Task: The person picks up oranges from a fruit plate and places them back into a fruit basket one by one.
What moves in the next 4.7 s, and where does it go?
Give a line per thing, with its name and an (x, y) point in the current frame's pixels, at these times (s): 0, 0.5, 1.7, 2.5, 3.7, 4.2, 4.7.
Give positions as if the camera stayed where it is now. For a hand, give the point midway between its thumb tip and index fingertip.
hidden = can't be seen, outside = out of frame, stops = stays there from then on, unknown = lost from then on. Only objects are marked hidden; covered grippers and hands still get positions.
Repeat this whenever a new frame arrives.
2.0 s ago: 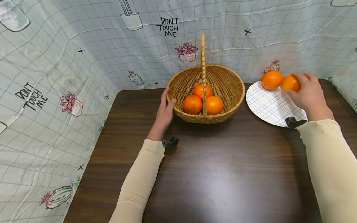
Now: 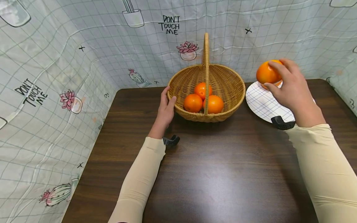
orange: (269, 73) (261, 72) (241, 79) (218, 89) stops
right hand: (267, 74) (259, 74) (239, 80) (244, 82) (263, 75) stops

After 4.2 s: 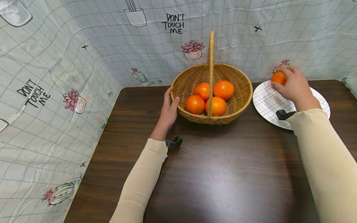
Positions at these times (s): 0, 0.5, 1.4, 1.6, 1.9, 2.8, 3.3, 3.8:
orange: (281, 80) (280, 79) (281, 81) (281, 83) (281, 84) (278, 83) (272, 82) (266, 82)
right hand: (275, 77) (274, 77) (278, 82) (278, 83) (278, 83) (275, 80) (270, 81) (264, 82)

